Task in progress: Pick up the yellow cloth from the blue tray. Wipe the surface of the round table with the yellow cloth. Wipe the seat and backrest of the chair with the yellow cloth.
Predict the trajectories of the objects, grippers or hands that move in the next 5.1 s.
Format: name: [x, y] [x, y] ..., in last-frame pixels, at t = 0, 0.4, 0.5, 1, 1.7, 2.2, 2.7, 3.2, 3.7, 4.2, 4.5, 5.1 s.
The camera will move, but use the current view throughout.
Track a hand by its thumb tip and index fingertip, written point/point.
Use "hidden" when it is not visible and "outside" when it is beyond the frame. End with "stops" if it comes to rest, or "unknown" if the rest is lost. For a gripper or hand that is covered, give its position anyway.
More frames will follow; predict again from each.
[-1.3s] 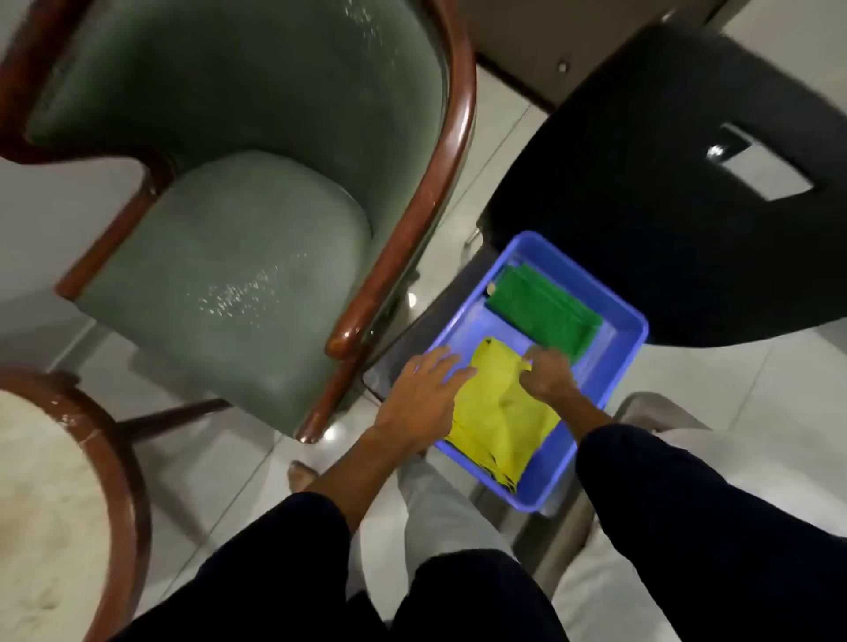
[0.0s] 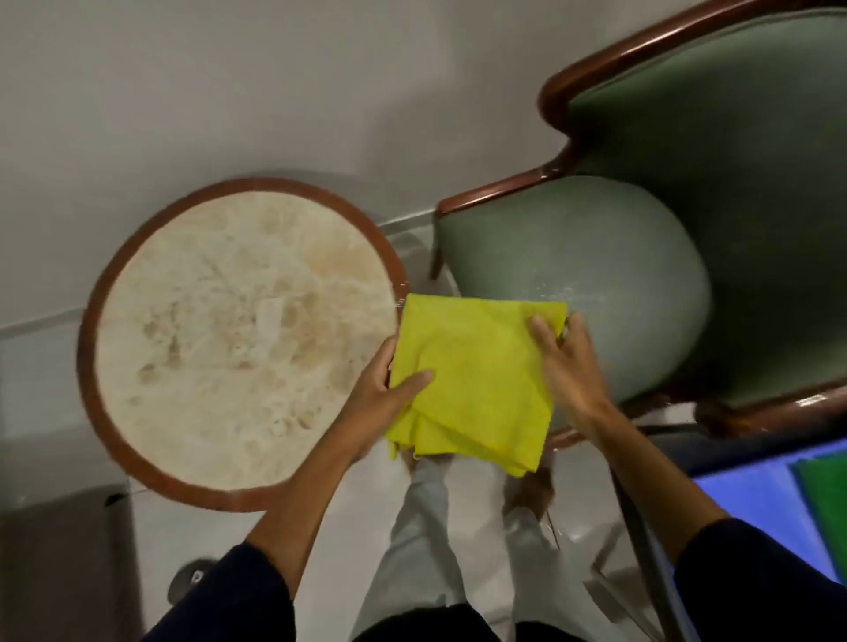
yellow cloth: [476, 380] [358, 360] [362, 357] [310, 264] [261, 367] [264, 229] [287, 365] [389, 381] [576, 291] [606, 233] [590, 348] [623, 335]
left hand: [425, 368]/[420, 334] [285, 335]/[259, 313] [287, 322]/[271, 299] [266, 313]/[255, 296] [185, 376]/[165, 360] [184, 375]/[165, 360] [203, 373]/[197, 363] [361, 385]/[356, 371] [512, 299]/[501, 266] [496, 248]/[492, 222] [495, 246]/[493, 223] [506, 250]/[496, 224]
right hand: [523, 319]/[532, 330] [363, 347]/[394, 319] [344, 347]/[382, 322] [303, 274]/[313, 243] [246, 393]/[234, 354] [244, 236]/[253, 201] [269, 371]/[280, 336] [413, 372]/[428, 381] [588, 294]/[624, 273] [583, 234]/[605, 213] [565, 333]/[606, 330] [610, 314]/[645, 319]

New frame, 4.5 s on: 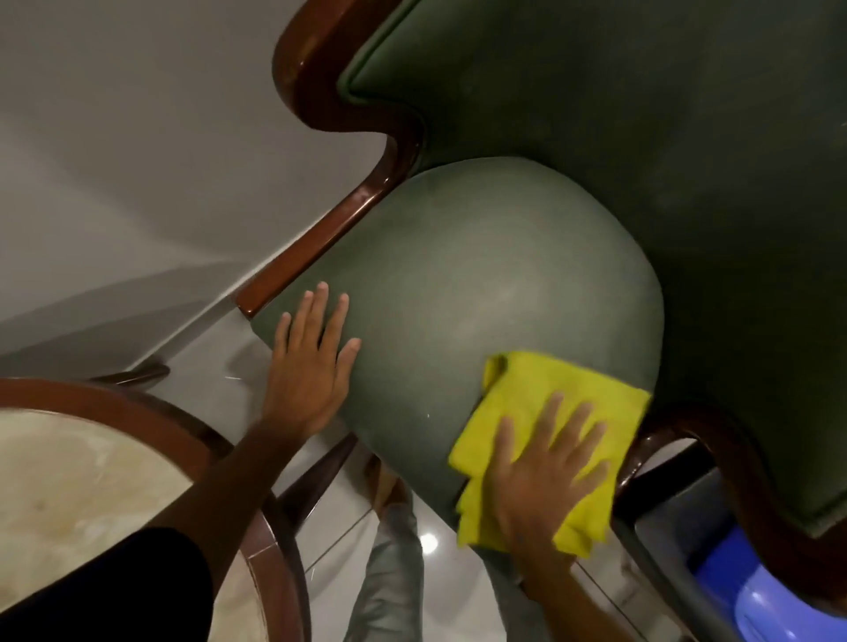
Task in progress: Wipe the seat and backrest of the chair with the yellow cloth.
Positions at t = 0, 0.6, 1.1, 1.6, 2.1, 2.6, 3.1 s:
yellow cloth: [549, 447] [583, 401] [475, 417] [828, 260] outside outside outside
left hand: [350, 338]/[335, 297] [368, 340]/[338, 299] [449, 380]/[442, 364] [748, 202]/[785, 127] outside outside outside
right hand: [504, 420]/[555, 391] [551, 368]/[597, 350] [506, 395]/[543, 367] outside outside [646, 25]/outside outside

